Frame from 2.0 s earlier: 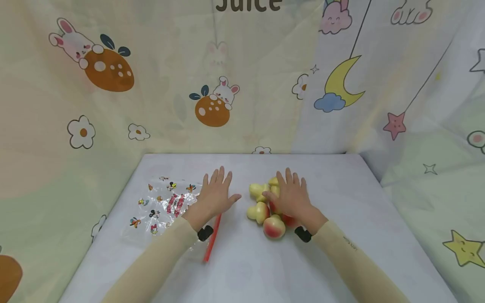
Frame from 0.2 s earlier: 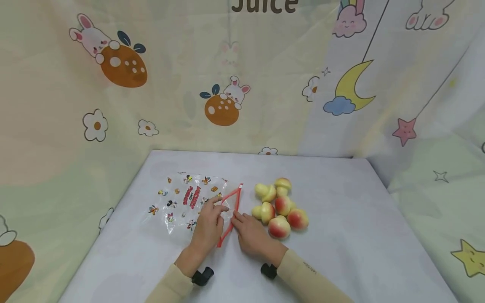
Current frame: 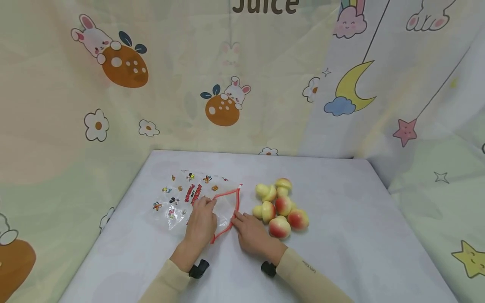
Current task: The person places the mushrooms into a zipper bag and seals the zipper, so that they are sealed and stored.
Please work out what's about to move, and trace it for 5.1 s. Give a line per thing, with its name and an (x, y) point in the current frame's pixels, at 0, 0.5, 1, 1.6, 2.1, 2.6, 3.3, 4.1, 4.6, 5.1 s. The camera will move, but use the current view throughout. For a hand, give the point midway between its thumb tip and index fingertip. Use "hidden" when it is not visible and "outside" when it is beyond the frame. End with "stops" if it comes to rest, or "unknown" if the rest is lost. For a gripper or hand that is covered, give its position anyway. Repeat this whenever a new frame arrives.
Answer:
yellow mushroom with red cap: (280, 227) (280, 227) (280, 227) (276, 226) (276, 233) (253, 228) (227, 211) (218, 208) (199, 197) (199, 197)
left hand: (216, 208) (215, 196) (221, 196) (220, 200) (218, 201) (219, 201) (221, 205) (220, 203) (216, 201) (215, 201)
right hand: (236, 227) (236, 227) (246, 224) (277, 224) (277, 235) (256, 232) (233, 214) (228, 210) (247, 211) (269, 208)

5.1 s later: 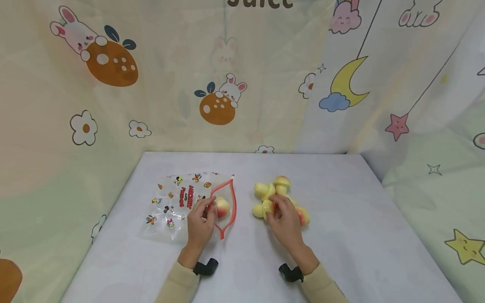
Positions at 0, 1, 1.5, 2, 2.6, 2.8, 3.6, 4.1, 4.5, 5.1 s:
yellow mushroom with red cap: (263, 210) (258, 214) (246, 208) (233, 210) (227, 210) (227, 211) stops
right hand: (271, 207) (261, 215) (252, 209) (236, 210) (229, 211) (227, 212) (260, 209) (307, 204) (300, 213) (302, 220)

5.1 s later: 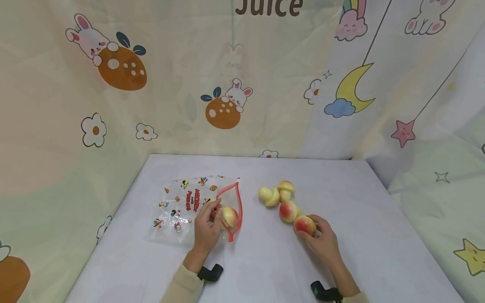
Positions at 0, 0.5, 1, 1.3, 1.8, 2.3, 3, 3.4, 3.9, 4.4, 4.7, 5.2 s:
yellow mushroom with red cap: (305, 226) (302, 226) (279, 224) (267, 220) (249, 213) (239, 212) (231, 212) (228, 212) (221, 206) stops
yellow mushroom with red cap: (289, 211) (289, 211) (289, 211) (289, 211) (289, 211) (289, 211) (289, 211) (289, 211) (289, 211) (289, 211) (296, 220) (295, 222)
right hand: (306, 225) (304, 225) (280, 225) (269, 222) (252, 218) (243, 218) (237, 217) (236, 217) (254, 212) (297, 207) (304, 217) (298, 224)

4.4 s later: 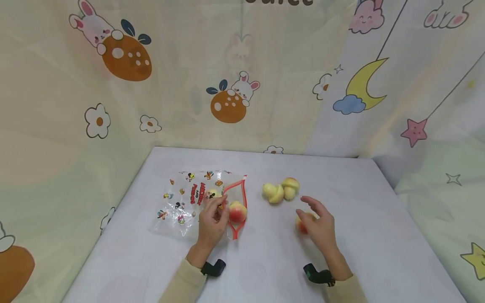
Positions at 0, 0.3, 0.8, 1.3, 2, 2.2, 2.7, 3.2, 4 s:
yellow mushroom with red cap: (305, 223) (307, 224) (304, 224) (277, 222) (257, 213) (252, 213) (242, 214) (238, 217) (233, 215)
right hand: (302, 206) (309, 216) (303, 222) (278, 222) (256, 214) (252, 216) (244, 217) (241, 219) (246, 218)

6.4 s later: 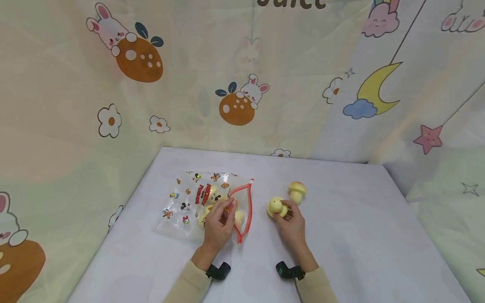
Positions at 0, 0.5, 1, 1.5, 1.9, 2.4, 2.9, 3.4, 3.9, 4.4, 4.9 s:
yellow mushroom with red cap: (277, 207) (263, 213) (249, 216) (244, 217) (242, 217) stops
yellow mushroom with red cap: (296, 192) (296, 192) (296, 192) (296, 192) (296, 192) (296, 192) (296, 192) (296, 192) (294, 192) (293, 192) (276, 199)
right hand: (279, 210) (265, 215) (252, 218) (245, 220) (242, 220) (250, 218) (284, 202) (307, 190) (297, 191) (296, 192) (279, 199)

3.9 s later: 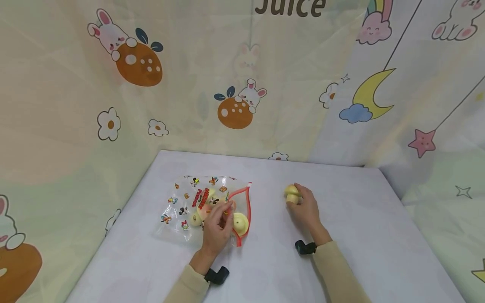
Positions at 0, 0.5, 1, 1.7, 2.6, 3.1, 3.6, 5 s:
yellow mushroom with red cap: (293, 194) (291, 195) (275, 201) (255, 217) (243, 219) (239, 219) stops
left hand: (234, 210) (233, 211) (234, 210) (233, 210) (234, 210) (235, 211) (241, 215) (247, 183)
right hand: (295, 194) (294, 194) (277, 202) (257, 218) (244, 220) (241, 222) (247, 217) (253, 186)

